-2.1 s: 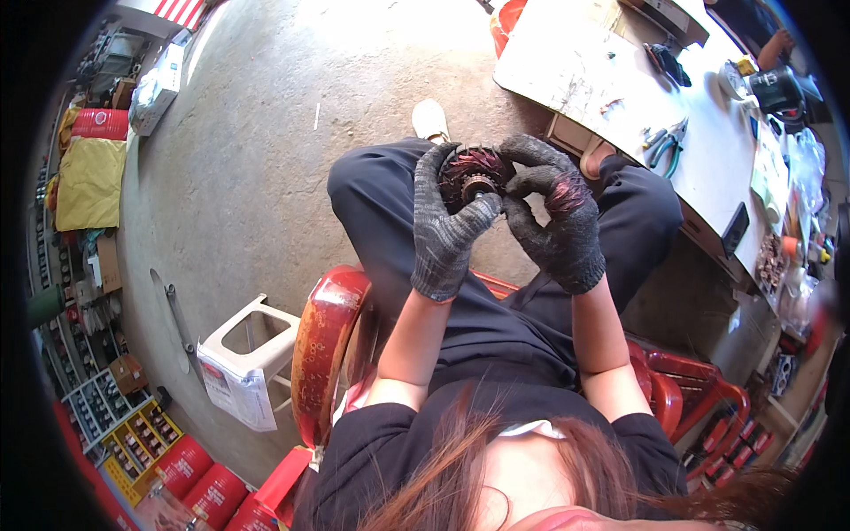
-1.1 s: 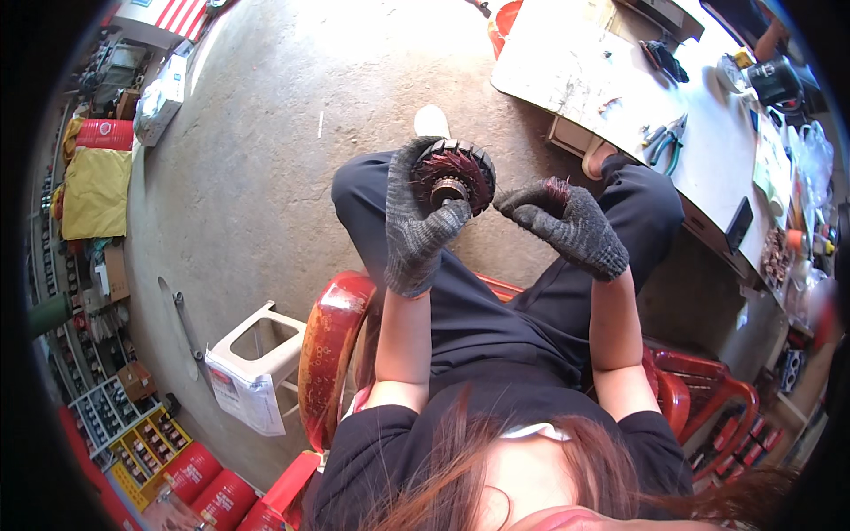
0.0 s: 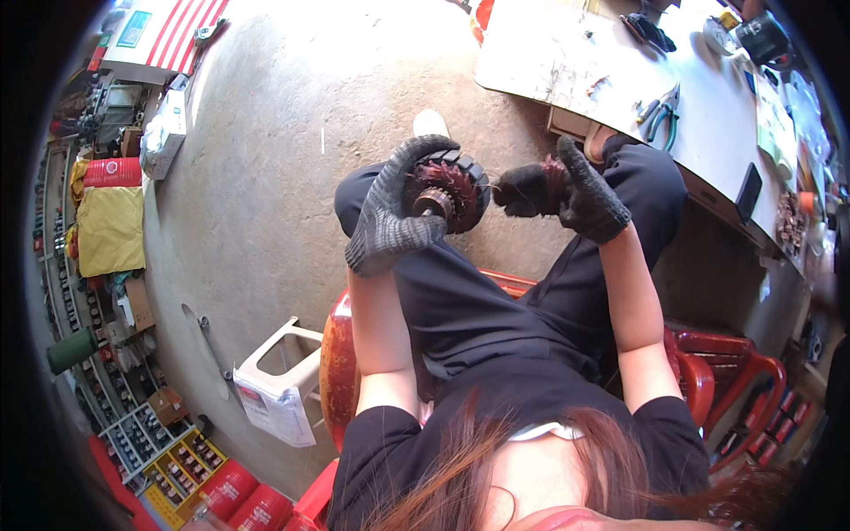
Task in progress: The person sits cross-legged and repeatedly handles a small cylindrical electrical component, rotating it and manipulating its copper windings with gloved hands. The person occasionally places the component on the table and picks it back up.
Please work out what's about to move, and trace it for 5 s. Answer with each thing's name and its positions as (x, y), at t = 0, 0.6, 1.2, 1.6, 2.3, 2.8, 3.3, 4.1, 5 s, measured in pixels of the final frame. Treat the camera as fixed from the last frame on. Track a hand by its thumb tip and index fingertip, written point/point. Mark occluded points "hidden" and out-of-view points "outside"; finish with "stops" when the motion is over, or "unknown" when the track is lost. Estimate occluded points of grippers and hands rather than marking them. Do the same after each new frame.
copper-wound motor armature: (448, 191) (469, 179) (482, 194) (485, 184) (465, 220) (467, 222) (457, 225) (483, 187) (465, 213)
coil of loose copper wire: (554, 185) (534, 201) (552, 222) (605, 166) (542, 171) (508, 187) (514, 241) (560, 193) (527, 176)
left hand: (451, 226)/(447, 143) (471, 207)/(471, 135) (493, 217)/(485, 161) (451, 172)/(482, 163) (438, 219)/(460, 177) (472, 251)/(466, 177) (450, 230)/(481, 186) (457, 168)/(497, 171) (452, 200)/(464, 179)
right hand: (568, 152)/(514, 182) (526, 218)/(504, 238) (552, 266)/(522, 270) (579, 180)/(540, 174) (510, 196)/(487, 178) (501, 215)/(491, 206) (514, 268)/(530, 276) (609, 180)/(622, 219) (501, 214)/(486, 197)

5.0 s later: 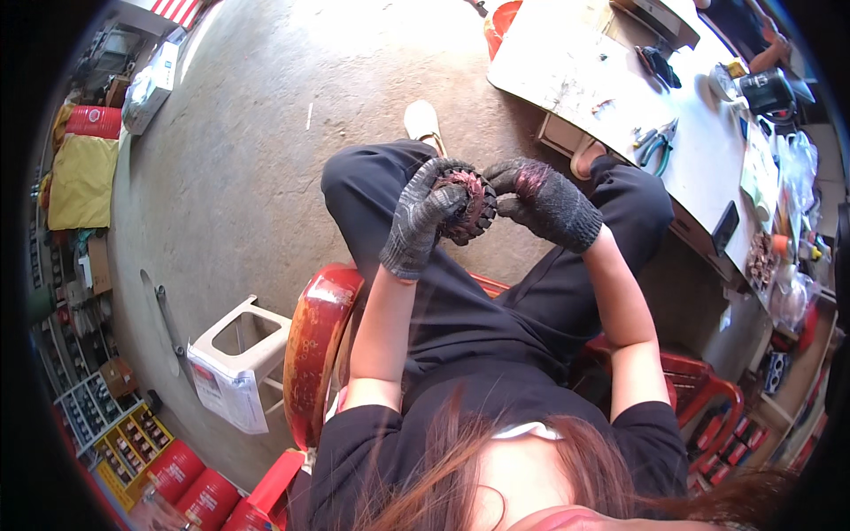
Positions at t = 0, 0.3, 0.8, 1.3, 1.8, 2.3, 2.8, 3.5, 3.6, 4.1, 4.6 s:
copper-wound motor armature: (466, 204) (455, 194) (467, 176) (485, 200) (487, 208) (473, 189) (445, 206) (490, 218) (497, 211) (526, 214) (484, 188)
coil of loose copper wire: (530, 178) (503, 202) (493, 222) (504, 244) (576, 166) (642, 163) (533, 175) (535, 231) (535, 216) (580, 230) (658, 186)
left hand: (458, 189)/(468, 171) (471, 206)/(466, 159) (470, 181)/(478, 142) (483, 176)/(499, 178) (460, 170)/(501, 178) (450, 172)/(486, 174) (424, 185)/(457, 159) (455, 176)/(518, 186) (463, 177)/(527, 180) (520, 189)/(541, 192) (456, 163)/(498, 169)
right hand: (498, 211)/(486, 192) (486, 234)/(485, 222) (484, 245)/(493, 253) (494, 270)/(506, 280) (631, 167)/(595, 229) (696, 155)/(647, 154) (512, 206)/(529, 191) (544, 298)/(523, 290) (560, 284)/(516, 281) (617, 301)/(565, 274) (701, 226)/(645, 150)

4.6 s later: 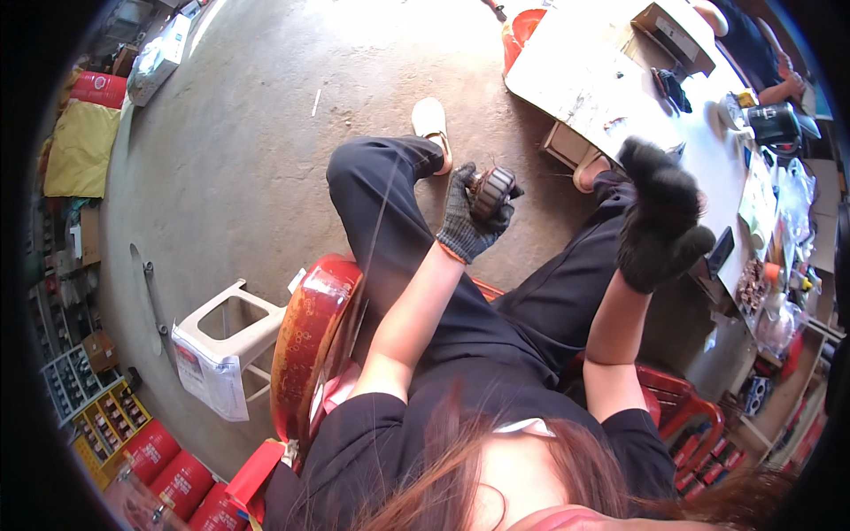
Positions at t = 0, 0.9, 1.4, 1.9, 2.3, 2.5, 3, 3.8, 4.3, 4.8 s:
copper-wound motor armature: (491, 192) (506, 212) (495, 212) (470, 182) (470, 192) (494, 204) (482, 197) (498, 199) (497, 209) (486, 195)
coil of loose copper wire: (667, 208) (556, 240) (633, 200) (514, 240) (532, 222) (614, 168) (496, 233) (561, 198) (559, 211) (565, 239)
left hand: (466, 165)/(507, 175) (491, 190)/(514, 189) (471, 181)/(509, 189) (464, 173)/(476, 155) (448, 169)/(481, 173) (484, 181)/(509, 183) (485, 186)/(490, 174) (478, 181)/(507, 174) (476, 183)/(515, 186) (470, 180)/(488, 183)
right hand: (703, 251)/(657, 173) (535, 296)/(513, 256) (718, 214)/(650, 169) (492, 268)/(509, 259) (596, 258)/(536, 269) (674, 170)/(601, 123) (488, 228)/(493, 266) (638, 216)/(566, 241) (625, 235)/(568, 249) (646, 274)/(571, 275)

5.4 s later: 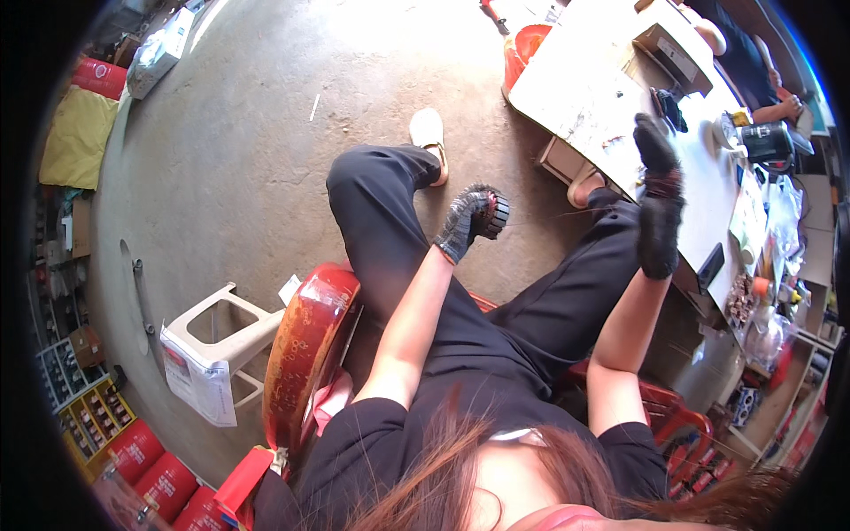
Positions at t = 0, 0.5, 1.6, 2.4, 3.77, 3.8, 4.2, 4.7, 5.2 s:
copper-wound motor armature: (489, 212) (439, 156) (484, 207) (484, 177) (541, 120) (545, 116) (568, 104) (602, 90) (602, 90)
coil of loose copper wire: (661, 183) (488, 305) (527, 254) (610, 235) (703, 193) (701, 195) (707, 214) (689, 188) (580, 162)
left hand: (489, 197)/(495, 201) (409, 138)/(438, 131) (485, 187)/(497, 177) (467, 157)/(488, 160) (547, 110)/(535, 105) (553, 108)/(540, 101) (571, 108)/(560, 79) (594, 120)/(597, 94) (559, 170)/(563, 160)
right hand: (638, 195)/(647, 129) (485, 349)/(484, 334) (556, 295)/(512, 298) (641, 269)/(593, 253) (738, 200)/(717, 235) (738, 202)/(716, 238) (736, 218)/(717, 264) (720, 187)/(698, 235) (566, 167)/(549, 162)

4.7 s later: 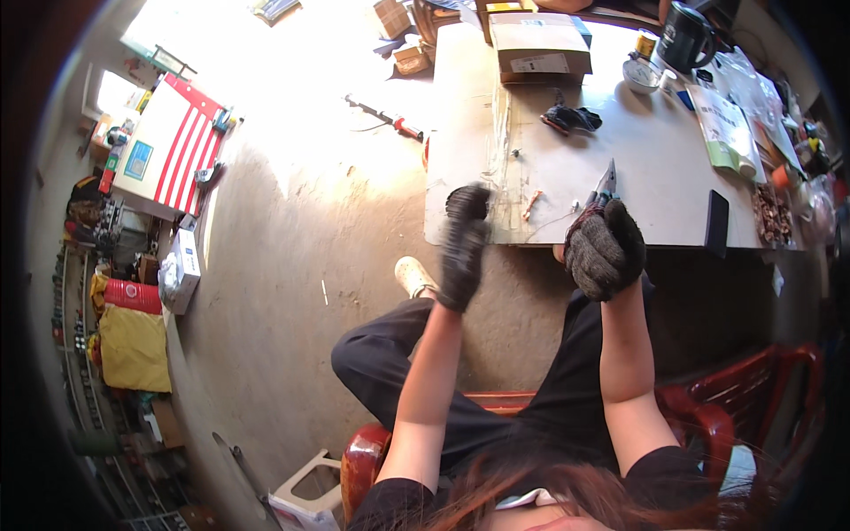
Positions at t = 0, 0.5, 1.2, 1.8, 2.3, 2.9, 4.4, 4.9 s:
copper-wound motor armature: (465, 203) (465, 203) (465, 203) (465, 203) (471, 187) (461, 229) (418, 334) (415, 345)
coil of loose copper wire: (583, 226) (496, 262) (489, 264) (479, 303) (486, 270) (507, 244) (481, 293) (471, 300)
left hand: (481, 222)/(476, 190) (471, 290)/(471, 279) (458, 310)/(452, 297) (492, 268)/(487, 256) (482, 179)/(461, 183) (462, 237)/(459, 209) (450, 352)/(413, 302) (447, 362)/(418, 307)
right hand: (617, 193)/(624, 261) (479, 281)/(475, 277) (463, 300)/(459, 265) (470, 317)/(480, 319) (470, 290)/(483, 298) (491, 240)/(496, 276) (455, 296)/(468, 332) (452, 324)/(460, 335)

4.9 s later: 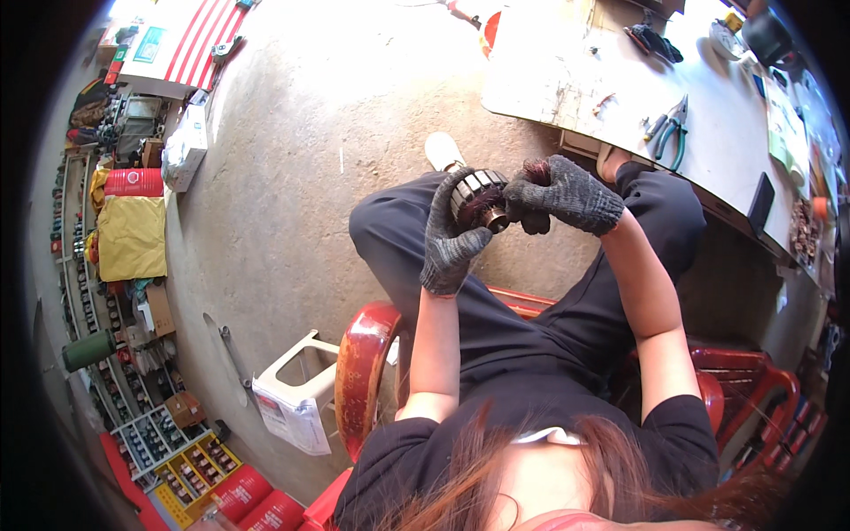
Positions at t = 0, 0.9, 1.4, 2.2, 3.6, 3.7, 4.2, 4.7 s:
copper-wound motor armature: (481, 200) (481, 199) (480, 208) (451, 198) (498, 177) (497, 177) (502, 178) (498, 212)
coil of loose copper wire: (535, 173) (532, 177) (551, 149) (580, 139) (525, 187) (525, 189) (526, 213) (542, 205)
left hand: (494, 237)/(468, 171) (508, 233)/(479, 178) (497, 245)/(469, 177) (451, 218)/(449, 157) (479, 200)/(510, 157) (478, 196)/(509, 155) (491, 201)/(519, 162) (447, 172)/(511, 174)
right hand: (511, 194)/(513, 210) (506, 200)/(511, 212) (525, 165)/(536, 182) (550, 153)/(537, 162) (511, 222)/(494, 216) (511, 212)/(492, 222) (524, 240)/(507, 261) (536, 236)/(516, 256)

